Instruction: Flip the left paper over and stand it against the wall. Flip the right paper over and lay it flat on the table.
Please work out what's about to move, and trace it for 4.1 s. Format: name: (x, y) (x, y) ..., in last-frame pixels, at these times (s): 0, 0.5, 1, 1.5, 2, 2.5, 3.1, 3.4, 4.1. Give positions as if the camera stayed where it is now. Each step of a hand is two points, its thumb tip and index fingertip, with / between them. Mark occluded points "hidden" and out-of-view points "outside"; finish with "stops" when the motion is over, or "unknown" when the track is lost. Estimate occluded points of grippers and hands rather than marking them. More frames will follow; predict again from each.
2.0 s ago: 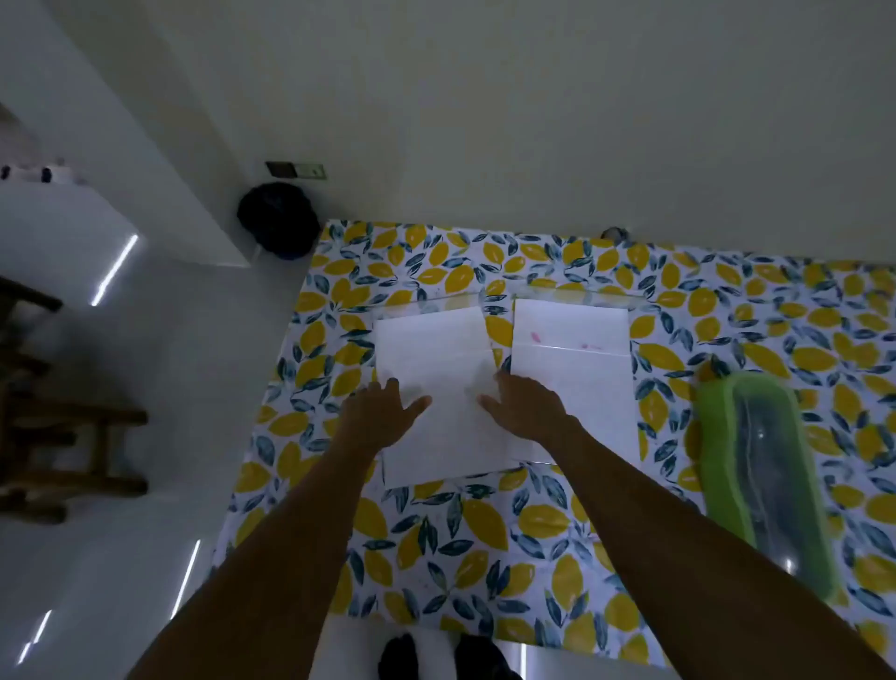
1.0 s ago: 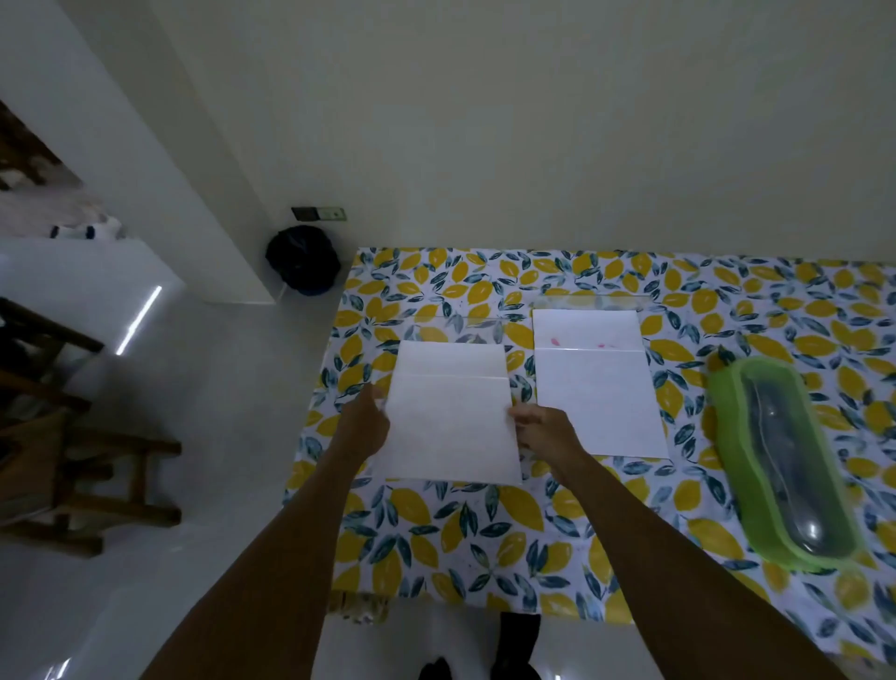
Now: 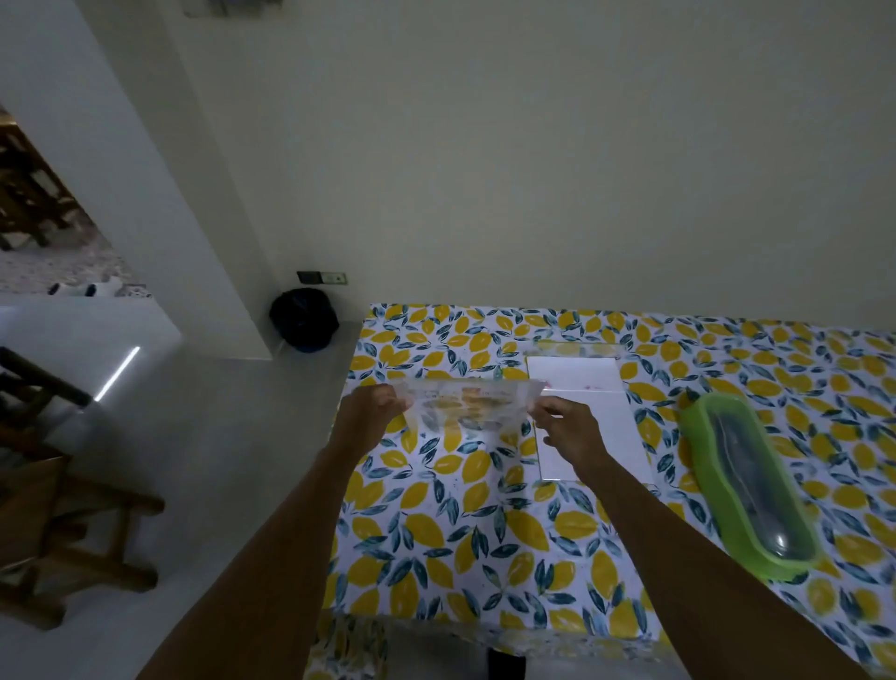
Thai food menu in clear stand: (469, 402) (466, 365) stops
Chinese food menu in clear stand: (587, 415) (587, 415) (587, 415) (587, 415) (587, 415) (587, 415) (587, 415) (592, 422) (623, 475)
left hand: (410, 399)/(394, 414) (416, 341)/(406, 353) (416, 343)/(406, 358) (421, 363)/(392, 376) (515, 415)/(482, 432) (569, 436)/(542, 435) (567, 459)/(545, 448) (564, 476)/(539, 458) (598, 540)/(565, 493)
right hand: (529, 405)/(527, 410) (520, 355)/(518, 363) (518, 359)/(518, 368) (530, 391)/(539, 386) (609, 446)/(619, 442) (658, 456)/(661, 452) (647, 467)/(653, 459) (658, 473)/(662, 460) (711, 538)/(712, 518)

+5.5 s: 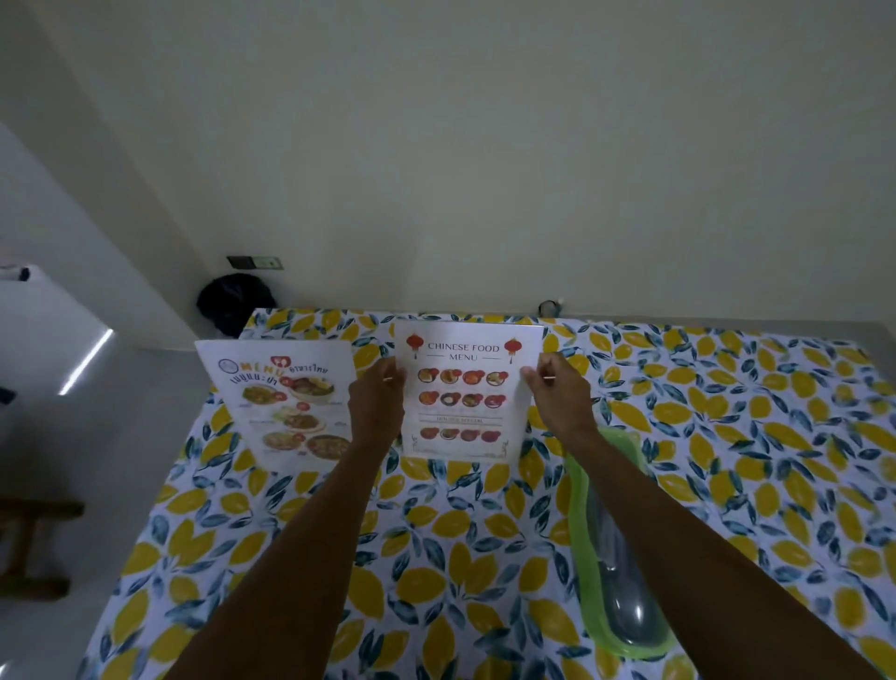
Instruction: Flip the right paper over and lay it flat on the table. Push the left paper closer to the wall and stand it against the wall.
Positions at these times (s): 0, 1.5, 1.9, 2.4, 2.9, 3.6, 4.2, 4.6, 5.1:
Thai food menu in clear stand: (287, 409) (287, 409) (287, 409) (287, 409) (287, 394) (260, 303) (265, 285) (269, 288) (267, 292)
left hand: (400, 369)/(400, 364) (308, 460)/(285, 425) (215, 462)/(183, 437) (242, 434)/(199, 395) (222, 425)/(208, 409) (202, 312)/(190, 311) (209, 289)/(202, 288) (221, 294)/(211, 287) (221, 305)/(198, 283)
right hand: (526, 369)/(539, 382) (394, 462)/(437, 429) (331, 452)/(376, 422) (343, 430)/(378, 403) (358, 403)/(361, 399) (320, 313)/(325, 311) (304, 284)/(324, 286) (302, 290)/(323, 290) (286, 310)/(315, 293)

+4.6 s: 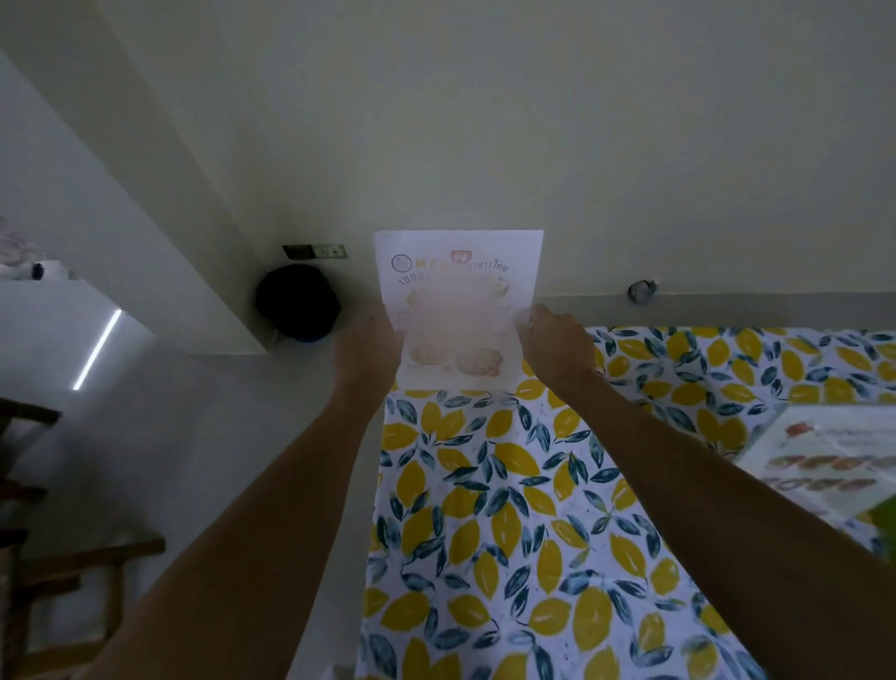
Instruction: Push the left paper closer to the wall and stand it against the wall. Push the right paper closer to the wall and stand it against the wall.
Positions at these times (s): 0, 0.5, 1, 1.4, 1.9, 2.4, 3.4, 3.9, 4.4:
Chinese food menu in clear stand: (819, 477) (819, 477) (819, 477) (819, 477) (819, 477) (819, 477) outside outside outside
left hand: (405, 329)/(385, 318) (428, 351)/(381, 317) (507, 425)/(442, 365) (817, 678)/(674, 558) outside/(849, 562) (746, 501)/(679, 457) outside outside outside
right hand: (521, 321)/(540, 317) (524, 356)/(546, 326) (593, 447)/(616, 358) outside outside outside outside outside outside

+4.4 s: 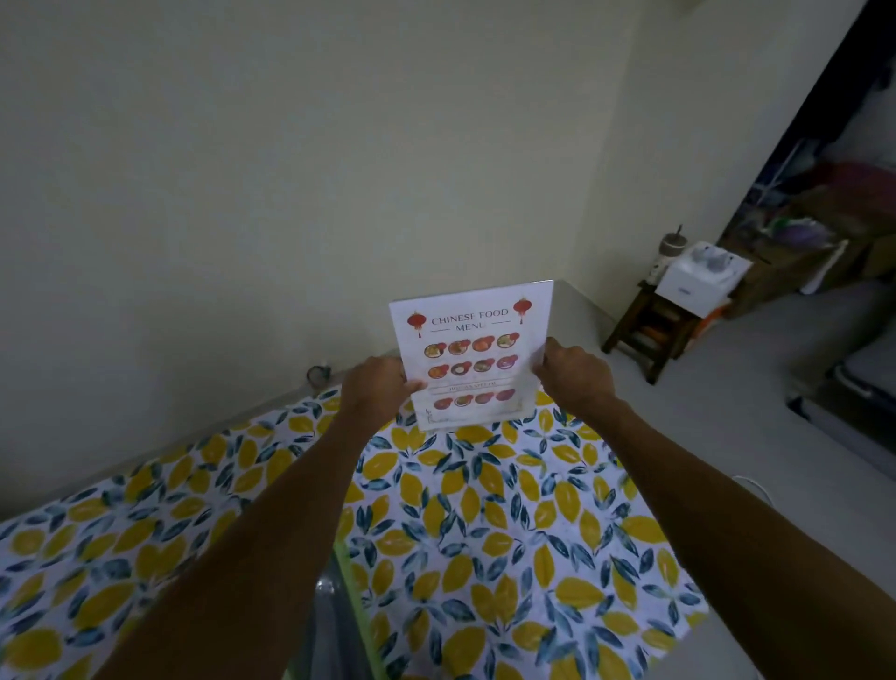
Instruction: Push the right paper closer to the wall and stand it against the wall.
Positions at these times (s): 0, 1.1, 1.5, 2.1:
Chinese food menu in clear stand: (473, 362) (478, 319) (474, 314) (475, 312)
left hand: (424, 381)/(408, 374) (449, 339)/(435, 349) (449, 332)/(434, 340) (450, 327)/(427, 330)
right hand: (539, 361)/(551, 355) (518, 304)/(525, 303) (513, 308)/(519, 310) (516, 308)/(519, 312)

